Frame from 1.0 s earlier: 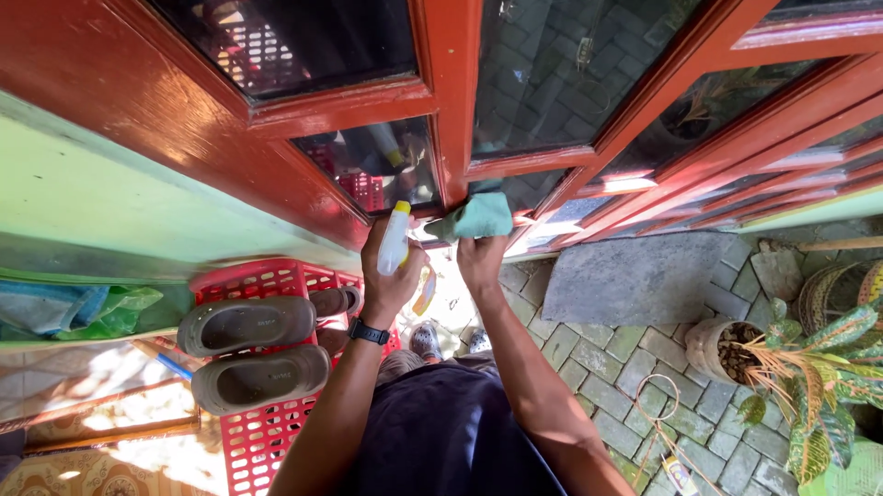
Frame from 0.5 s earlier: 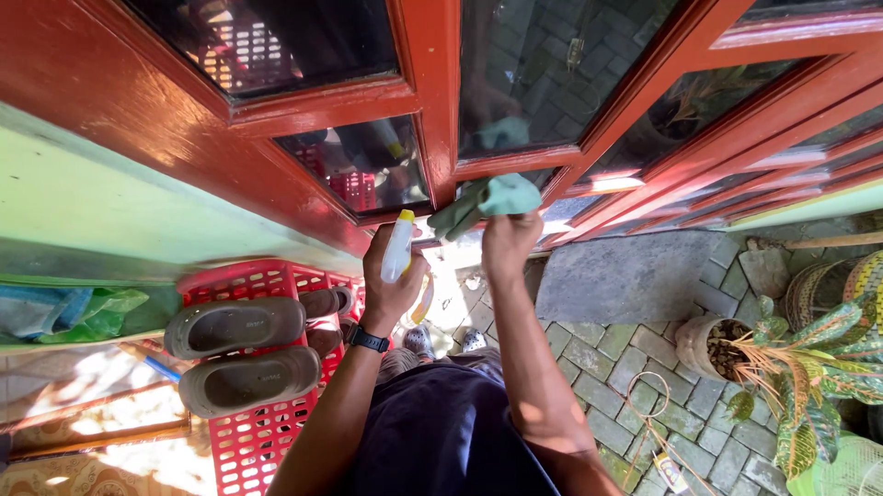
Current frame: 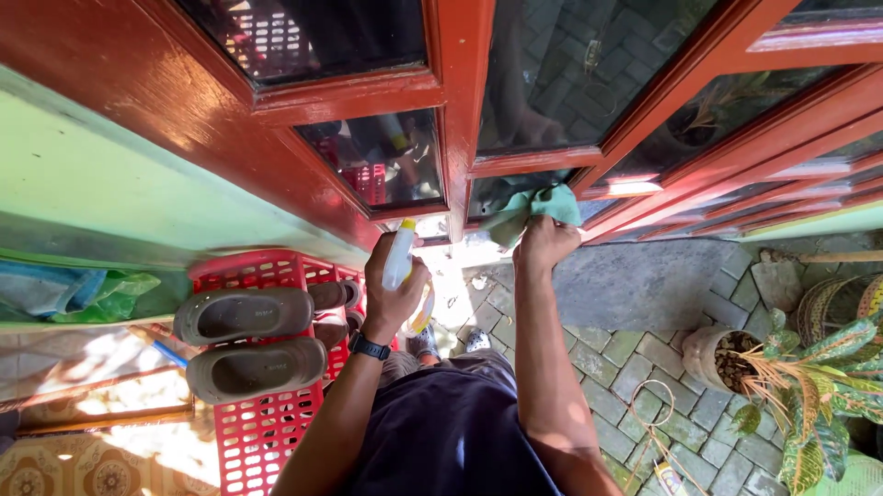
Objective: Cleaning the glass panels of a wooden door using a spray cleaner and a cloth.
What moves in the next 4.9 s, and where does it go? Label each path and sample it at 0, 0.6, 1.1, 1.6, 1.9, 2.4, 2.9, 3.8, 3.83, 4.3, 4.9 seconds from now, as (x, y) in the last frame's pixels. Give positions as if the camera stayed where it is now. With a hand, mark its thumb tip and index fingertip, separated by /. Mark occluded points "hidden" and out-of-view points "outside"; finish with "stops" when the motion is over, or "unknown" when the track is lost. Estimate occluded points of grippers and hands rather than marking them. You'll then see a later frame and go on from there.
spray bottle with white head and yellow nozzle: (406, 277) (391, 300) (395, 296) (411, 267) (411, 278) (393, 297) (373, 290) (355, 290) (354, 285) (375, 280) (435, 291)
mint green cleaning cloth: (535, 211) (529, 197) (557, 192) (517, 221) (556, 191) (510, 230) (478, 207) (476, 224) (475, 222) (486, 207) (530, 266)
left hand: (420, 260)/(416, 239) (404, 282)/(399, 263) (410, 282)/(403, 260) (423, 254)/(421, 235) (426, 266)/(424, 246) (408, 281)/(406, 260) (388, 276)/(382, 256) (369, 274)/(363, 256) (369, 274)/(363, 256) (392, 266)/(388, 245) (449, 287)/(465, 257)
right hand: (541, 194)/(545, 198) (484, 189)/(485, 177) (509, 199)/(521, 178) (487, 230)/(493, 211) (499, 205)/(498, 189) (485, 231)/(480, 220) (463, 212)/(450, 196) (466, 226)/(464, 208) (465, 225)/(461, 213) (478, 203)/(482, 192) (552, 241)/(528, 224)

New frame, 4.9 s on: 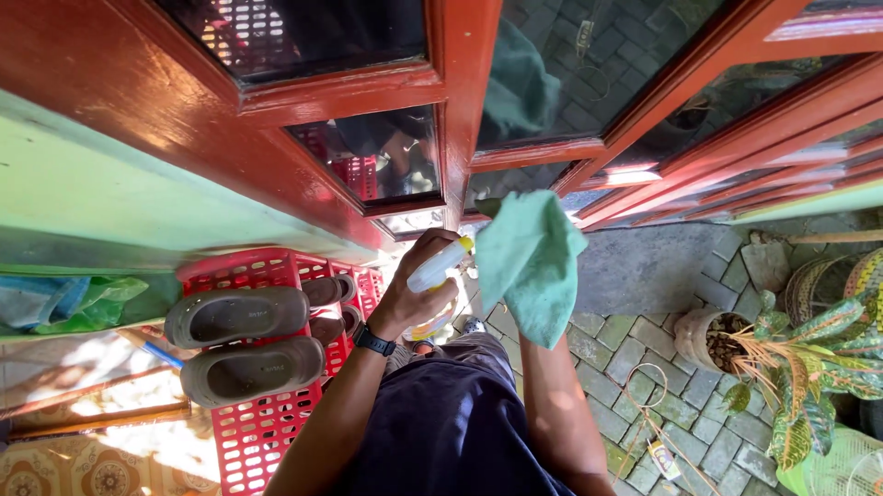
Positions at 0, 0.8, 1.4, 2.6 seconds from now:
spray bottle with white head and yellow nozzle: (435, 287) (434, 295) (442, 306) (513, 312)
mint green cleaning cloth: (531, 259) (531, 281) (585, 250) (613, 296)
left hand: (449, 282)/(465, 252) (449, 282)/(461, 247) (456, 300)/(487, 268) (523, 319)/(562, 295)
right hand: (554, 234)/(529, 216) (567, 258)/(534, 246) (609, 265)/(606, 258) (665, 277)/(631, 275)

